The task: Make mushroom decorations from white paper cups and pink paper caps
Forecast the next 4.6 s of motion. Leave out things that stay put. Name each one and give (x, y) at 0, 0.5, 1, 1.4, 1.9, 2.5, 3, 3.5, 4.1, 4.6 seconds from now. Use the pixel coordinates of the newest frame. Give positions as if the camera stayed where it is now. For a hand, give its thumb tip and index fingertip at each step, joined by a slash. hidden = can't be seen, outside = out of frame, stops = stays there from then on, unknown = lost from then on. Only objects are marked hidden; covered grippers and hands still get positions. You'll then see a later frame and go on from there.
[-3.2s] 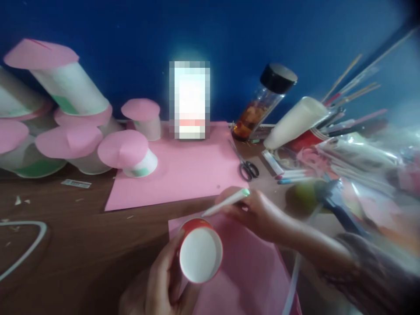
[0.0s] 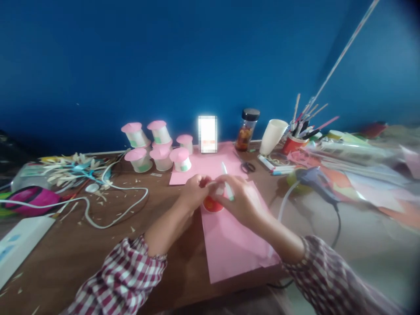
white pen with green end: (227, 180) (247, 235) (203, 230) (202, 227) (202, 225) (205, 228) (212, 231) (225, 231) (237, 223) (252, 205)
right hand: (217, 194)/(217, 184) (237, 232)/(226, 217) (209, 229)/(204, 230) (208, 223)/(203, 226) (210, 222)/(204, 226) (212, 226)/(205, 227) (218, 232)/(210, 230) (229, 233)/(220, 230) (239, 225)/(231, 220) (249, 210)/(243, 199)

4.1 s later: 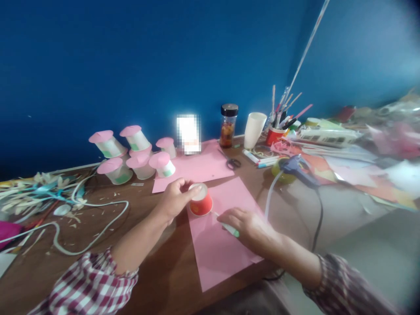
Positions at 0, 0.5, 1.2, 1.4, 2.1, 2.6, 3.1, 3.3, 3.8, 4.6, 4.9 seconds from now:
red paper cup: (200, 199) (200, 200) (200, 179) (221, 183) (229, 192) (229, 192) (213, 201) (211, 205) (214, 202) stops
white pen with green end: (225, 224) (236, 204) (300, 212) (329, 237) (315, 215) (258, 179) (220, 184) (219, 187) (223, 184) stops
pink paper sheet with a ragged corner: (224, 229) (224, 229) (224, 229) (224, 229) (224, 229) (229, 227) (215, 235) (212, 238) (211, 237) stops
left hand: (202, 186)/(197, 186) (203, 185)/(197, 185) (195, 161)/(191, 163) (219, 164)/(214, 167) (224, 168)/(221, 174) (225, 286)/(225, 247) (195, 290)/(200, 258) (190, 296)/(195, 261) (190, 295)/(194, 260) (195, 204)/(194, 196) (202, 212)/(197, 196)
right hand: (227, 225)/(218, 222) (234, 209)/(226, 199) (282, 215)/(292, 205) (303, 236)/(313, 223) (303, 220)/(305, 209) (246, 195)/(248, 176) (213, 201)/(213, 183) (211, 205)/(210, 187) (214, 202)/(215, 183) stops

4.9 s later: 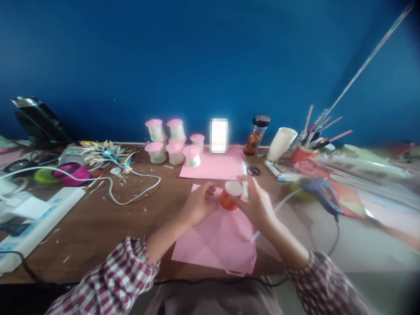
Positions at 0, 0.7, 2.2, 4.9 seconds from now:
white pen with green end: (245, 181) (276, 179) (237, 162) (226, 175)
left hand: (220, 200)/(218, 187) (237, 203)/(230, 186) (229, 203)/(224, 186) unknown
right hand: (233, 196)/(237, 180) (261, 188)/(267, 175) (234, 162)/(234, 165) (224, 174)/(226, 178)

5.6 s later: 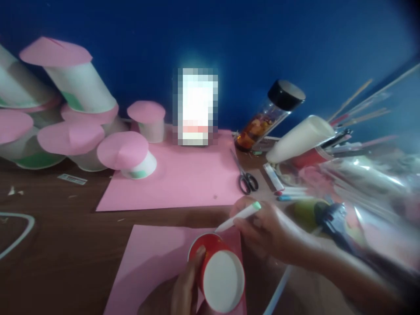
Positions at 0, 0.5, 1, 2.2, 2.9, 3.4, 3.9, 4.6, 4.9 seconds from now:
red paper cup: hidden (212, 265) (212, 263) (214, 263) (223, 294) (221, 306) (217, 290) (215, 280) (215, 280)
white pen with green end: (238, 217) (257, 239) (272, 277) outside (265, 279) (265, 284) hidden outside outside
right hand: (236, 219)/(236, 222) (257, 244)/(252, 241) (272, 286)/(262, 276) outside (227, 308)/(241, 290) (229, 309)/(236, 289) unknown

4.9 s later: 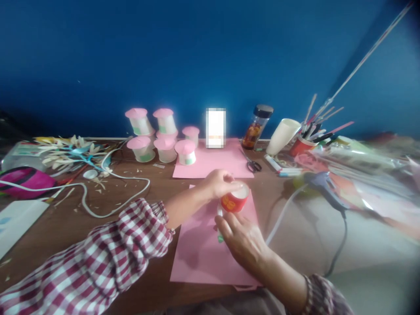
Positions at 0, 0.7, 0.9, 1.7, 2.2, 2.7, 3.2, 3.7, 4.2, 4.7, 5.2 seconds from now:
red paper cup: (235, 198) (234, 197) (234, 198) (236, 197) (237, 197) (238, 196) (241, 197) (239, 186) (188, 228) (199, 234) (206, 227)
white pen with green end: (220, 223) (220, 221) (220, 222) (230, 230) (242, 233) (256, 230) (291, 226) (265, 262) (256, 248) stops
left hand: (244, 185)/(233, 184) (244, 185)/(234, 183) (244, 186)/(233, 183) (246, 187)/(233, 183) (244, 185)/(233, 183) (246, 184)/(233, 183) (249, 186)/(234, 183) (234, 168)/(226, 171) (180, 208)/(175, 210) (195, 232)/(186, 206) (208, 236)/(196, 209)
right hand: (223, 222)/(220, 225) (224, 221)/(220, 223) (225, 222)/(220, 223) (231, 233)/(228, 232) (240, 238)/(238, 234) (253, 233)/(252, 229) (293, 230)/(286, 224) (268, 268)/(254, 262) (260, 257)/(246, 251) stops

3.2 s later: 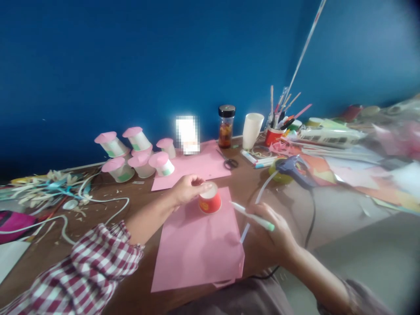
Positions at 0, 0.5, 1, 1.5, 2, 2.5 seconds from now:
red paper cup: (209, 198) (199, 189) (155, 238) (164, 241) (175, 233) (174, 234)
white pen with green end: (253, 216) (234, 254) (229, 243) stops
left hand: (215, 186)/(206, 185) (191, 173)/(191, 176) (145, 221)/(144, 223) (157, 241)/(156, 217) (180, 241)/(167, 218) (108, 244)/(131, 221)
right hand: (255, 219)/(248, 215) (236, 260)/(223, 257) (233, 251)/(219, 248) (234, 251)/(218, 247) (234, 250)/(219, 247) (238, 251)/(220, 247)

